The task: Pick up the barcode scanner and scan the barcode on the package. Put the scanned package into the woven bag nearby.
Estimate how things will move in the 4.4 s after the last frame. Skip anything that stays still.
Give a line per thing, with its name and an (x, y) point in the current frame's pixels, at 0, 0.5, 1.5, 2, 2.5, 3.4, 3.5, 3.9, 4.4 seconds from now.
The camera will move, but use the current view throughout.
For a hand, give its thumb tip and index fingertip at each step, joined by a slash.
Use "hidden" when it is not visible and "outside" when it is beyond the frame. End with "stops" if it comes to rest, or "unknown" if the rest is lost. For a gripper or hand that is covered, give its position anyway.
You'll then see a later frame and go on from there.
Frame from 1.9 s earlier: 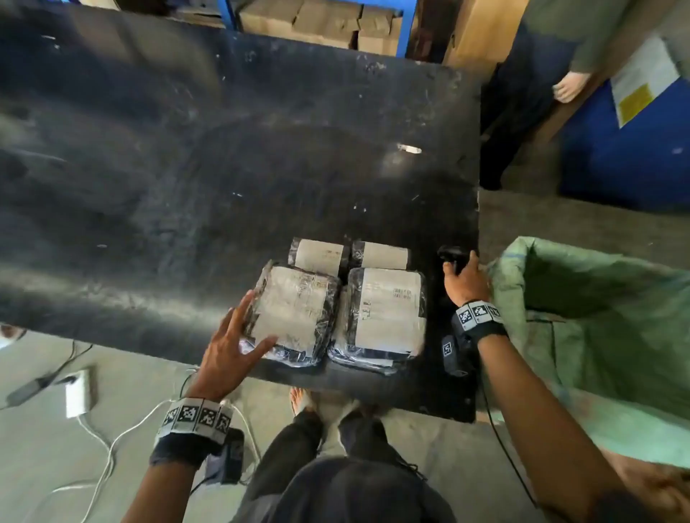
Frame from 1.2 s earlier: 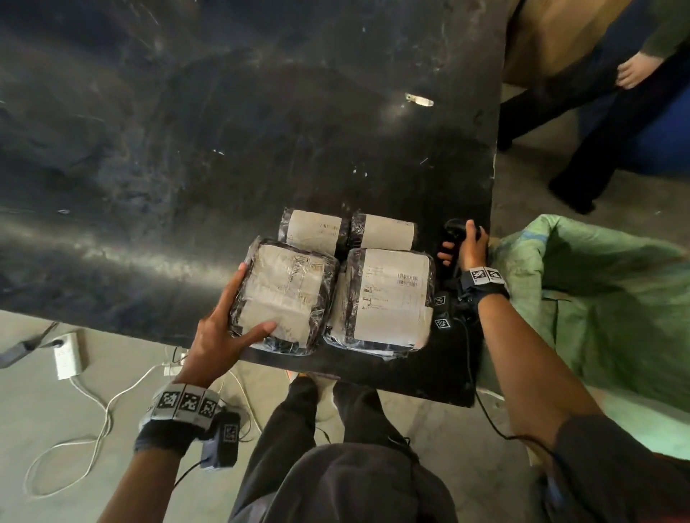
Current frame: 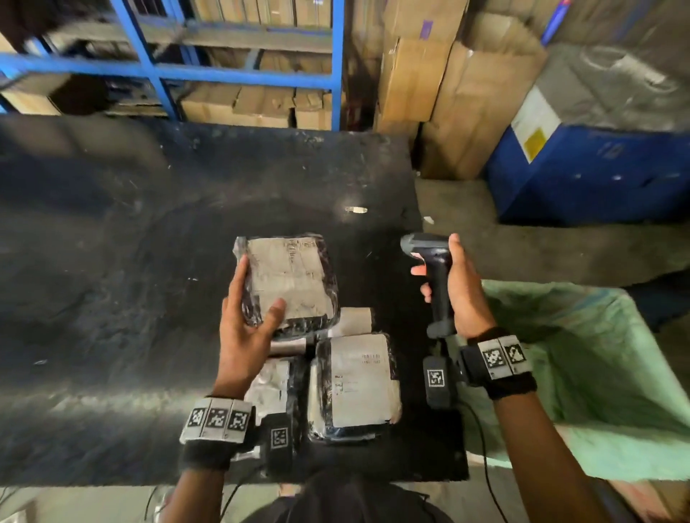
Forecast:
black handheld barcode scanner: (434, 274) (417, 247) (416, 305) (408, 340) (411, 343) (415, 347) stops
black-wrapped package with worn white label: (288, 281) (333, 230) (311, 244) (310, 260) (349, 264) (537, 298) (561, 316) (522, 345) (468, 346)
left hand: (283, 302)/(246, 262) (335, 248)/(298, 212) (310, 259)/(279, 227) (303, 276)/(278, 244) (339, 278)/(317, 245) (498, 294)/(488, 270) (516, 304)/(497, 285) (497, 354)/(483, 318) (490, 345)/(473, 307)
right hand: (454, 237)/(419, 251) (438, 201)/(404, 216) (428, 283)/(421, 293) (413, 327)/(421, 326) (398, 277)/(406, 251) (556, 306)/(559, 280) (582, 318)/(581, 292) (529, 329)/(525, 320) (480, 348)/(484, 332)

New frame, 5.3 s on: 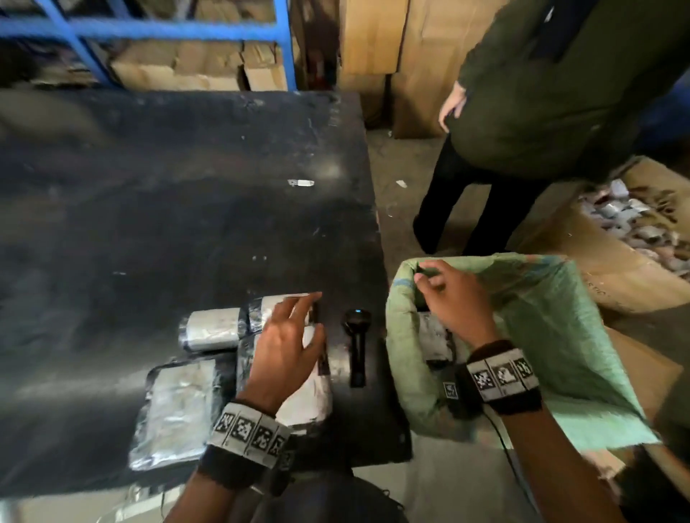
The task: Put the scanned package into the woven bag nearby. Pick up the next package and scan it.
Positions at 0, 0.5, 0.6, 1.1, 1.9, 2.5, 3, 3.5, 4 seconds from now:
black handheld barcode scanner: (357, 344) (355, 328) (351, 330) (352, 333) (367, 317) (361, 284) (358, 279) (344, 356) (343, 361)
black-wrapped package with white barcode label: (293, 377) (293, 377) (293, 377) (290, 374) (301, 347) (261, 249) (256, 253) (234, 318) (238, 347)
left hand: (321, 327)/(320, 295) (265, 410)/(238, 365) (272, 413)/(239, 364) (281, 405)/(249, 360) (288, 361)/(273, 319) (261, 276)/(222, 236) (259, 271)/(219, 237) (232, 341)/(193, 308) (231, 373)/(192, 335)
right hand: (417, 275)/(420, 265) (342, 328)/(377, 310) (345, 321)/(380, 312) (356, 312)/(369, 308) (375, 286)/(375, 278) (385, 225)/(350, 240) (371, 224)/(341, 241) (347, 336)/(350, 337) (340, 345)/(353, 333)

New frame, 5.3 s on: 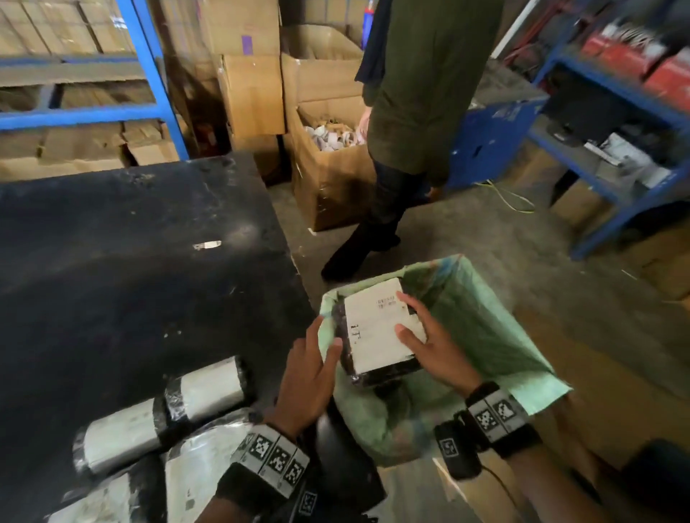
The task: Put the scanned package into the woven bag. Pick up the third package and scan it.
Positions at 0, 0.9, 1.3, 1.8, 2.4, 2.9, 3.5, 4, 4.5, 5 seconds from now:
black handheld barcode scanner: hidden (296, 397) (296, 397) (296, 407) (296, 419) (296, 424) (294, 419) (293, 384) (233, 366) (237, 366)
black-wrapped package with white barcode label: (378, 329) (413, 337) (414, 344) (418, 349) stops
black-wrapped package with smudged white label: (108, 500) (108, 500) (108, 500) (108, 500) (108, 500) outside outside (89, 480) (148, 365) (159, 364)
left hand: (339, 340)/(328, 313) (372, 367)/(348, 329) (378, 374)/(353, 332) (337, 348)/(330, 327) outside outside outside outside/(5, 500) (128, 396)/(90, 373) (142, 394)/(107, 372)
right hand: (398, 327)/(396, 294) (425, 338)/(417, 319) (420, 349)/(423, 328) (386, 309)/(392, 319) (282, 414)/(298, 386) (281, 402)/(290, 385) (281, 402)/(288, 385) (282, 355)/(277, 339) (202, 325)/(193, 304) (187, 329)/(187, 303)

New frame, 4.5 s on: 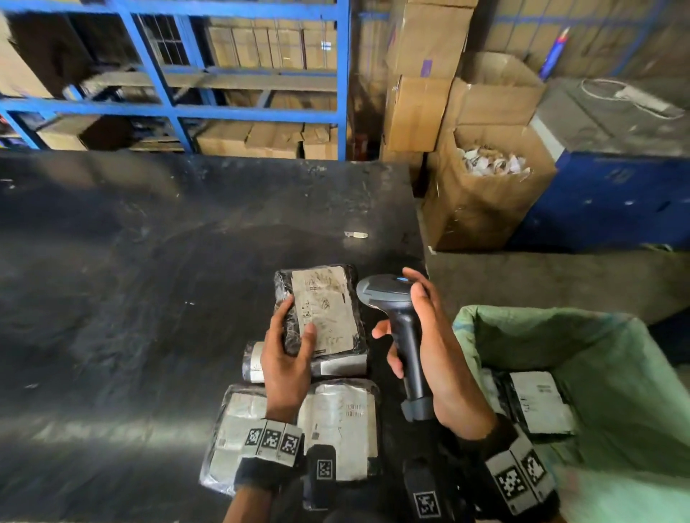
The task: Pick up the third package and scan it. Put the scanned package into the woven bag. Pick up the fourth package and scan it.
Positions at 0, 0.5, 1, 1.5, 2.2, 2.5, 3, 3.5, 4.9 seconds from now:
black handheld barcode scanner: (403, 332) (410, 332) (414, 396) (398, 410) (396, 423) (395, 429) (395, 429) (395, 429) (408, 413)
black-wrapped package with smudged white label: (319, 312) (324, 314) (308, 336) (317, 367) (383, 345) (456, 345) (542, 385) (479, 382) (493, 390)
left hand: (313, 327)/(294, 300) (319, 330)/(301, 304) (303, 354)/(284, 327) (307, 384)/(291, 355) (369, 359)/(355, 321) (429, 347)/(423, 316) (502, 394)/(481, 350) (485, 393)/(476, 349) (339, 455)/(314, 405)
right hand: (412, 286)/(398, 270) (418, 282)/(397, 267) (415, 362)/(414, 356) (400, 392)/(409, 379) (408, 366)/(421, 332) (487, 365)/(497, 330) (559, 370)/(550, 348) (495, 383)/(500, 364) (395, 392)/(417, 376)

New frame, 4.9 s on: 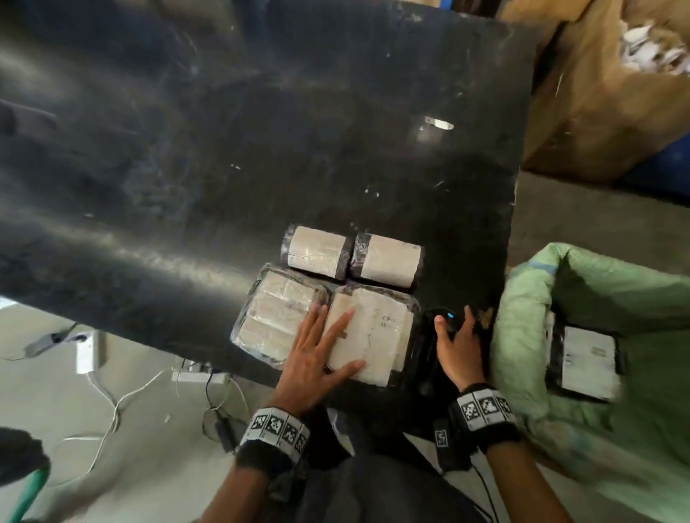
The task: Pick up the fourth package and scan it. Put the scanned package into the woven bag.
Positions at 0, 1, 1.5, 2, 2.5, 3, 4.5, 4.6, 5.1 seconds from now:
black handheld barcode scanner: (440, 336) (441, 340) (484, 338) (528, 313) (517, 322) (441, 335) (433, 328) stops
black-wrapped package with wide creased label: (371, 334) (377, 316) (387, 296) (397, 241) (390, 245) (355, 258) (671, 348) (664, 359) (619, 349)
left hand: (363, 362)/(348, 308) (361, 318)/(356, 289) (368, 315)/(355, 263) (388, 266)/(362, 218) (379, 268)/(352, 219) (344, 277)/(316, 232) (601, 313)/(574, 264) (600, 322)/(576, 273) (563, 332)/(570, 277)
right hand: (436, 317)/(465, 306) (450, 317)/(459, 312) (520, 304)/(502, 294) (609, 265)/(533, 254) (580, 273)/(521, 256) (453, 319)/(459, 315) outside (689, 364)/outside (639, 363)/(648, 338)

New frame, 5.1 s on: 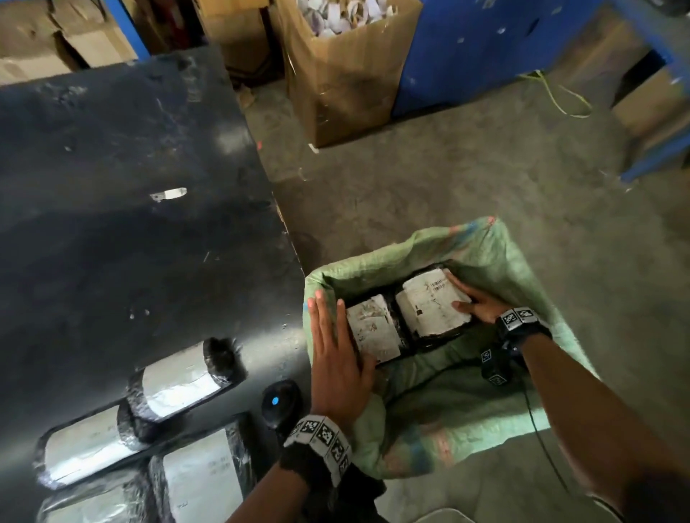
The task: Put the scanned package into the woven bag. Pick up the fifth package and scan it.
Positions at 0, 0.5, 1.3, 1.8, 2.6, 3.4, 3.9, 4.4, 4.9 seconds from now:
black handheld barcode scanner: (282, 409) (282, 409) (282, 409) (292, 422) (296, 427) outside outside (262, 459) (280, 412)
black-wrapped package with wide creased label: (433, 304) (429, 310) (433, 321) stops
flat plastic-wrapped package with ridged label: (95, 504) (95, 504) (95, 504) (133, 507) outside (96, 432) (125, 426) (121, 436) (114, 452)
left hand: (367, 353)/(341, 302) (363, 358)/(344, 307) outside outside outside outside outside outside outside
right hand: (452, 305)/(448, 276) (444, 310)/(445, 289) (254, 460)/(267, 401) (269, 434)/(284, 390) (267, 423)/(274, 399) outside/(50, 503) outside/(58, 514) (220, 451)/(218, 424) (266, 413)/(276, 388)

